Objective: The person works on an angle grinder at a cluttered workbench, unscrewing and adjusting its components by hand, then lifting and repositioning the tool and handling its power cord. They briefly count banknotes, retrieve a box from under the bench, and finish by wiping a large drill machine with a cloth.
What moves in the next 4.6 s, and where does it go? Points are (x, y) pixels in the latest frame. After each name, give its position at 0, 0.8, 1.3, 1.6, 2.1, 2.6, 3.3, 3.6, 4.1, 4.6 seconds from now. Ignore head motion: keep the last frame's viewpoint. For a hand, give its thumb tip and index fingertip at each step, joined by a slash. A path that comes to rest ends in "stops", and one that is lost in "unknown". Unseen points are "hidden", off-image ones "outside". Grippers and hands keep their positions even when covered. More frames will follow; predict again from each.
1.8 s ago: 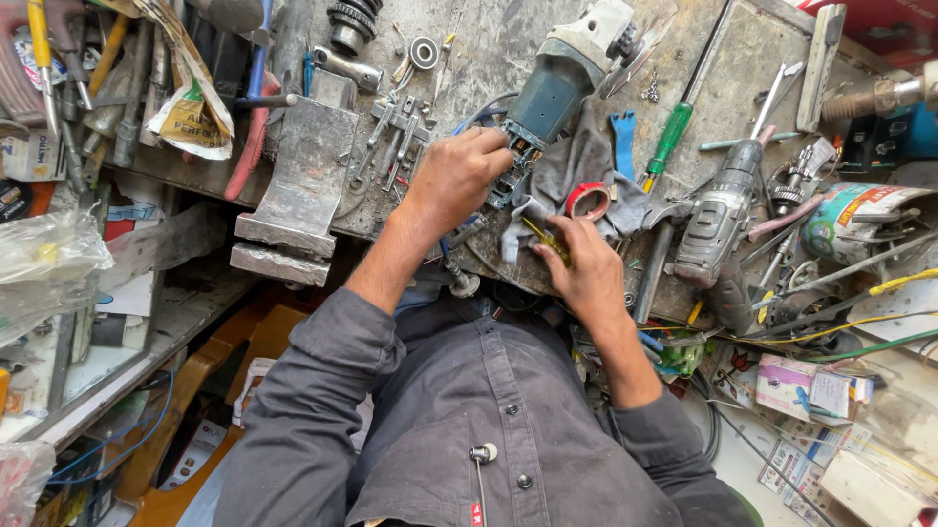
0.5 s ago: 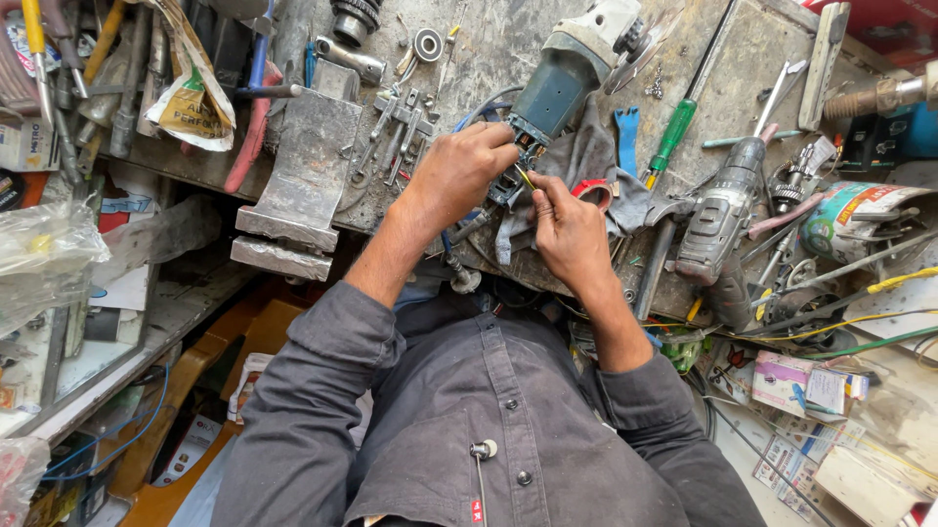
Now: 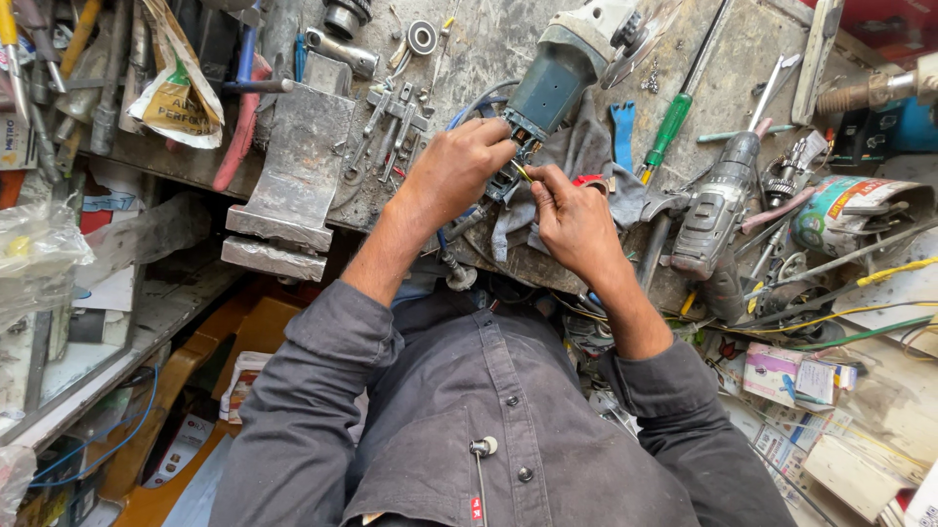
small yellow screwdriver: (525, 176) (517, 175) (539, 171) (525, 161) (525, 157) (530, 150) (545, 143) (545, 146) (549, 150) (547, 206)
left hand: (490, 160)/(495, 157) (484, 159)/(494, 154) (495, 146)/(499, 138) (497, 144)/(504, 134) (485, 140)/(491, 130) (477, 158)/(492, 135) (494, 140)/(479, 143) (494, 141)/(480, 142) (485, 135)/(477, 137) (577, 117)/(520, 21)
right hand: (536, 185)/(529, 175) (526, 190)/(522, 175) (529, 173)/(535, 160) (511, 154)/(519, 143) (507, 154)/(516, 149) (510, 152)/(519, 156) (511, 150)/(523, 159) (512, 149)/(522, 158) (523, 155)/(543, 151) (554, 217)/(571, 208)

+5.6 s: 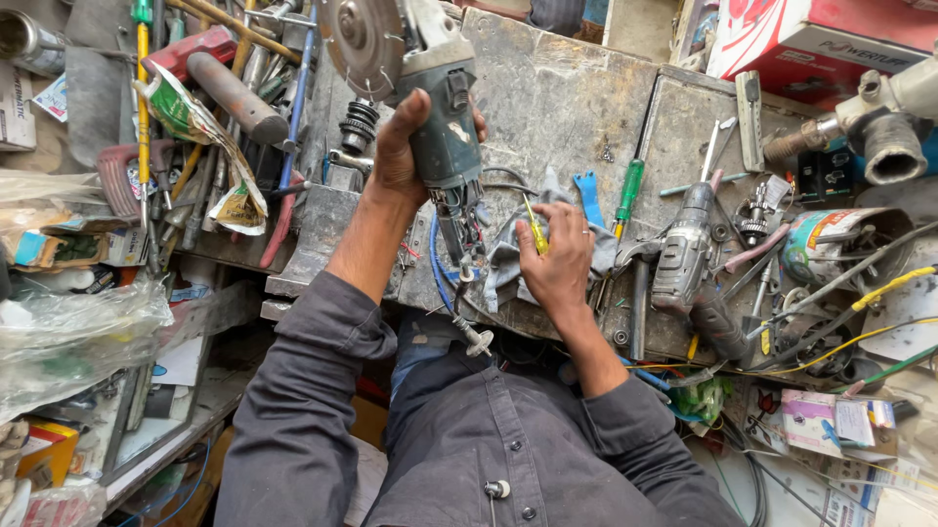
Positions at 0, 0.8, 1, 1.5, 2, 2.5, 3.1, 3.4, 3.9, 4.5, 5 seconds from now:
teal angle grinder: (443, 120) (414, 108) (413, 105) (395, 85) (395, 90) (397, 86) (378, 75) (335, 54) (359, 64) (362, 64) (338, 55)
teal grinder rear cover: hidden hidden hidden hidden hidden hidden (514, 353) (516, 334) (535, 337) (573, 299) (595, 244)
grey and blue power cord with plug: (476, 340) (476, 340) (476, 340) (476, 340) (476, 340) (476, 340) (476, 338) (471, 311) (495, 325) (503, 281) (497, 308)
left hand: (421, 98)/(471, 87) (389, 98)/(438, 84) (403, 97)/(442, 94) (384, 69)/(426, 74) (365, 66)/(412, 65) (366, 53)/(415, 61) (338, 47)/(385, 40) (284, 29)/(336, 14) (314, 28)/(383, 40) (318, 33)/(387, 43) (289, 30)/(352, 30)
right hand: (518, 223)/(538, 207) (420, 92)/(430, 66) (417, 96)/(435, 65) (479, 303)/(481, 288) (500, 352)/(508, 327) (486, 328)/(493, 308) (505, 387)/(519, 337) (513, 379)/(521, 325) (539, 370)/(544, 318) (589, 341)/(602, 274) (619, 288)/(621, 220)

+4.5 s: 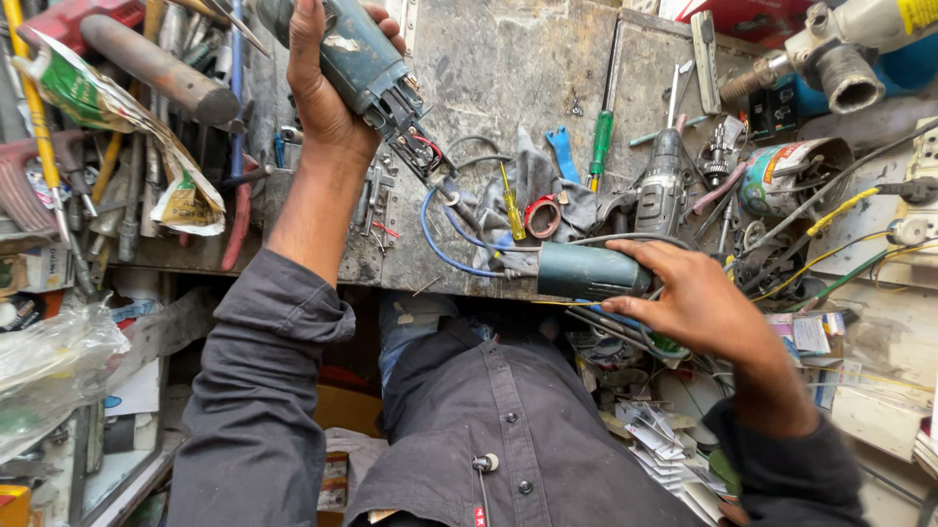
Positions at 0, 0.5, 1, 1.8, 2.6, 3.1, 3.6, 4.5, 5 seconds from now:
teal angle grinder: (344, 41) (312, 32) (303, 23) (317, 8) (370, 36) (381, 48) (347, 33) (352, 44) (354, 106)
teal grinder rear cover: (591, 272) (608, 215) (500, 269) (469, 194) (490, 187) (489, 192) (477, 183) (496, 193) (491, 216)
grey and blue power cord with plug: (519, 263) (516, 292) (518, 287) (521, 280) hidden hidden hidden hidden hidden
left hand: (297, 5)/(369, 15) (258, 2)/(325, 0) outside outside (386, 57)/outside (416, 67)/(420, 19) (385, 32)/outside (388, 51)/(369, 3) (447, 125)/(393, 75)
right hand: (613, 312)/(615, 243) (639, 256)/(630, 187) (506, 308)/(525, 256) (470, 240)/(480, 177) (459, 193)/(502, 165) (447, 201)/(501, 173) (445, 210)/(500, 169) (458, 200)/(494, 148) (466, 192)/(497, 166)

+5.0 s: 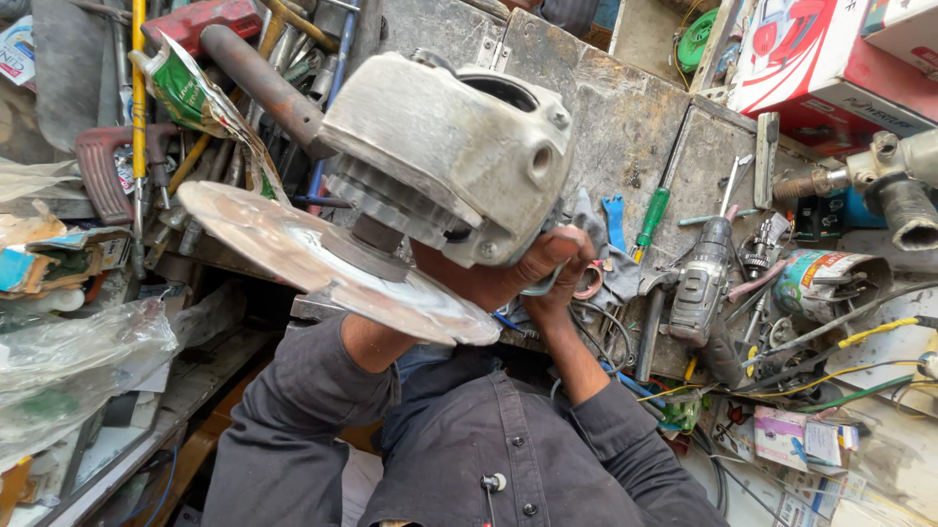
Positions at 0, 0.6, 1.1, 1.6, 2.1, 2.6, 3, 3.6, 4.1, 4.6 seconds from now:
teal angle grinder: (476, 198) (509, 209) (488, 181) (506, 163) (539, 161) (535, 160) (534, 158) (514, 158) stops
teal grinder rear cover: (541, 280) hidden hidden (534, 236) (552, 244) (554, 247) (555, 247) (549, 243) (529, 231) (524, 237)
left hand: (561, 233)/(521, 180) (581, 247)/(577, 216) (564, 224)/(579, 207) (562, 176)/(541, 149) (573, 168)/(565, 144) (572, 161)/(560, 136) (572, 159)/(562, 136) (534, 135)/(522, 129) (513, 118)/(531, 148) (517, 128)/(539, 157)
right hand: (519, 251)/(558, 235) (521, 241)/(569, 222) (500, 230)/(551, 210) (491, 243)/(558, 222) (522, 262)/(568, 216) (523, 264)/(565, 215) (525, 264)/(565, 222) (614, 238)/(563, 213) (569, 292)/(574, 231) (571, 304)/(592, 249)

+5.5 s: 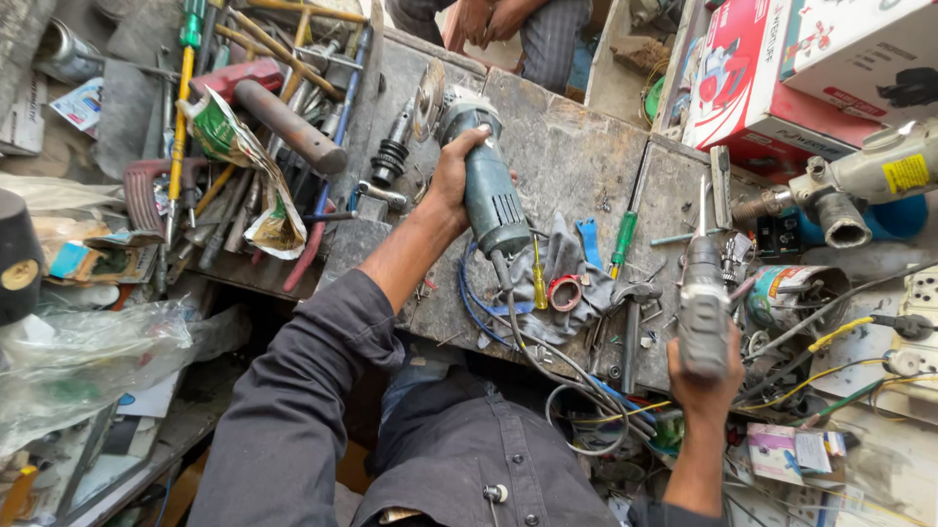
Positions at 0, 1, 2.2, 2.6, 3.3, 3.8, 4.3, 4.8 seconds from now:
teal angle grinder: (478, 154) (467, 149) (467, 146) (470, 149) (477, 152) (465, 148) (470, 142) (503, 166)
teal grinder rear cover: (500, 218) (491, 207) (494, 208) (497, 215) (499, 218) (491, 215) (485, 222) (492, 250)
grey cordless drill: (703, 315) (625, 459) (626, 465) (626, 473) (616, 477) (612, 471) (661, 319) (664, 250)
left hand: (482, 129)/(496, 145) (466, 114)/(477, 132) (468, 117)/(475, 131) (477, 122)/(480, 133) (485, 126)/(489, 138) (474, 121)/(477, 128) (482, 120)/(498, 136) (513, 167)/(526, 177)
right hand: (677, 338)/(716, 312) (626, 457)/(611, 434) (644, 447)/(611, 441) (659, 461)/(619, 455) (611, 478)/(609, 448) (590, 485)/(607, 440) (649, 355)/(695, 309) (662, 291)/(689, 243)

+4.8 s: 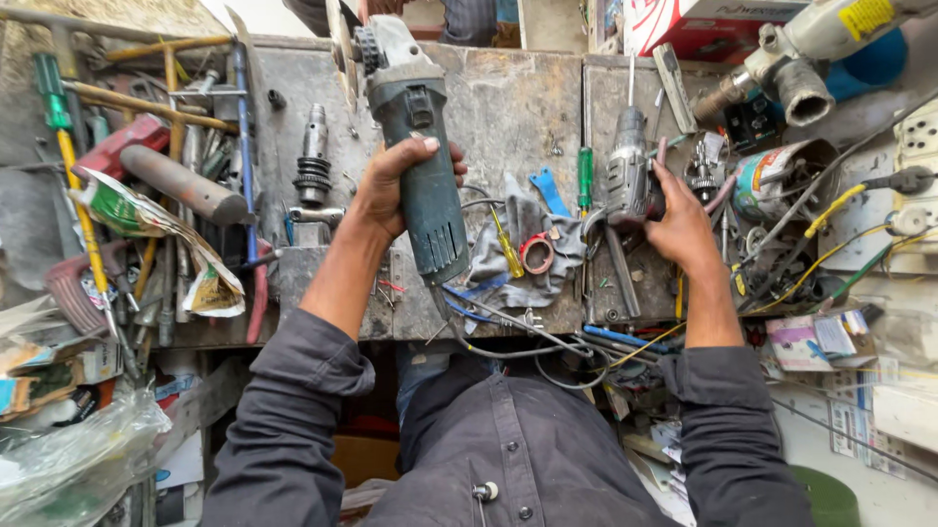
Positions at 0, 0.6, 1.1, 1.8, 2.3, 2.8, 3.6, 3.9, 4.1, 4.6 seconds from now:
teal angle grinder: (419, 149) (394, 143) (393, 155) (396, 152) (398, 148) (395, 143) (397, 142) (402, 142) (410, 150) (425, 143)
teal grinder rear cover: (438, 240) (421, 238) (418, 244) (421, 240) (420, 239) (419, 235) (423, 234) (425, 235) (430, 236) (435, 239)
grey and blue power cord with plug: (531, 319) (525, 322) (586, 267) (894, 176) (804, 138) (874, 133) (876, 139) (883, 136) (850, 126) hidden
left hand: (428, 148)/(450, 152) (396, 140)/(419, 121) (399, 145)/(422, 123) (406, 144)/(424, 120) (408, 145)/(426, 122) (405, 145)/(423, 122) (410, 143)/(425, 121) (412, 143)/(426, 123) (420, 140)/(428, 136) (442, 146)/(443, 139)
right hand: (639, 220)/(653, 161) (530, 334)/(525, 306) (561, 287)/(565, 249) (931, 164)/(907, 135) (859, 90)/(818, 100) (929, 111)/(886, 111) (917, 119)/(865, 117) (924, 123)/(864, 121) (914, 104)/(865, 122) unknown

